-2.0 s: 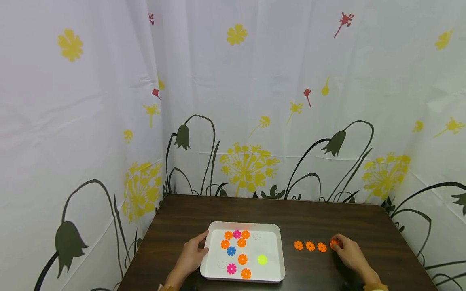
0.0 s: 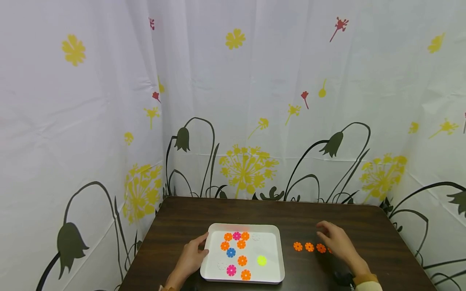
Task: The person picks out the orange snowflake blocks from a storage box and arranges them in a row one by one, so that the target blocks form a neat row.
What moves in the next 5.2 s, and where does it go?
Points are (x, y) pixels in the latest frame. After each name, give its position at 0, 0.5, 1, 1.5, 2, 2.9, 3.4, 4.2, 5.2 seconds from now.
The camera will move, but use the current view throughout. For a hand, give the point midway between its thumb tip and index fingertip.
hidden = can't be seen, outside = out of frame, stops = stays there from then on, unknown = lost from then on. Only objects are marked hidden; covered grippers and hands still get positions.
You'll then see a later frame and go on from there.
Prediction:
right hand: (306, 229) (293, 226) (277, 222) (264, 224) (257, 224) (243, 228) (235, 245) (231, 261) (231, 256)

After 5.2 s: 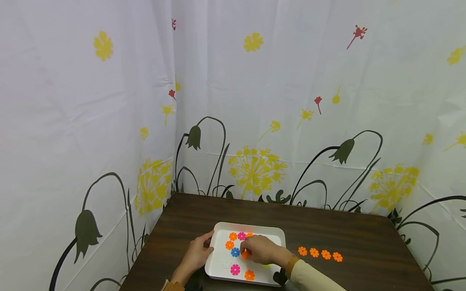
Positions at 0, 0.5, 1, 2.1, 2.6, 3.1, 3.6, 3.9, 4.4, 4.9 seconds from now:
orange snowflake block: (246, 254) (250, 244) (259, 242) (285, 240) (293, 239) (302, 240) (310, 242) (314, 242) (320, 244) (325, 243)
right hand: (235, 255) (241, 245) (247, 242) (272, 238) (280, 237) (289, 238) (297, 239) (301, 240) (307, 242) (311, 241)

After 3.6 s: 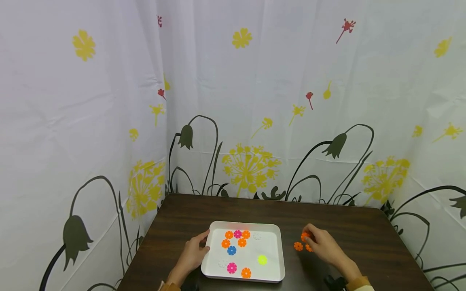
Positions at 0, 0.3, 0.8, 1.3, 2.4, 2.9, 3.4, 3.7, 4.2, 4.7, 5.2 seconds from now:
orange snowflake block: (305, 237) (309, 237) (315, 239) (320, 238) (331, 237) (336, 238) (343, 241) (345, 243) (347, 245) (348, 247) (346, 249)
right hand: (292, 235) (296, 235) (302, 237) (307, 235) (318, 235) (323, 234) (330, 238) (332, 239) (334, 241) (334, 243) (332, 245)

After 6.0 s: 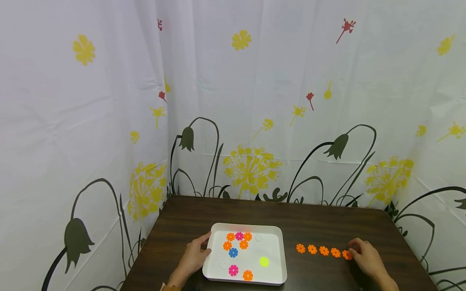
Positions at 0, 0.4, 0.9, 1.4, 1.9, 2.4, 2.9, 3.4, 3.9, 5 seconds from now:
right hand: (337, 245) (334, 239) (314, 231) (287, 231) (271, 237) (265, 239) (253, 250) (247, 255) (240, 261) (236, 272)

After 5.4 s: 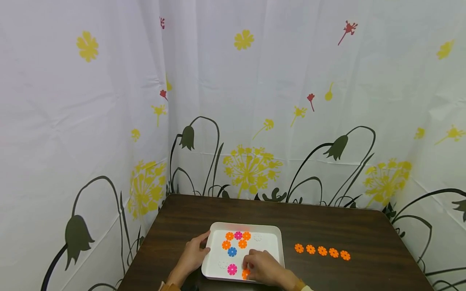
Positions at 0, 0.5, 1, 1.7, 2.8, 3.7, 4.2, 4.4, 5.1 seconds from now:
orange snowflake block: (246, 274) (246, 274) (247, 273) (255, 260) (279, 246) (296, 250) (302, 254) (302, 257) (301, 259)
right hand: (235, 272) (235, 273) (236, 271) (242, 260) (266, 245) (282, 246) (289, 250) (289, 254) (289, 256)

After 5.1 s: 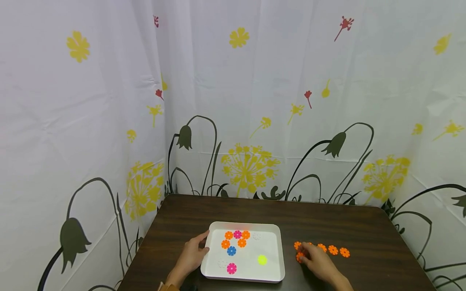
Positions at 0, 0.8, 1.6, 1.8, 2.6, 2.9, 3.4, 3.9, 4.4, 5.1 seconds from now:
right hand: (288, 254) (289, 250) (270, 237) (265, 235) (247, 235) (240, 234) (235, 235) (233, 238) (231, 242) (232, 243)

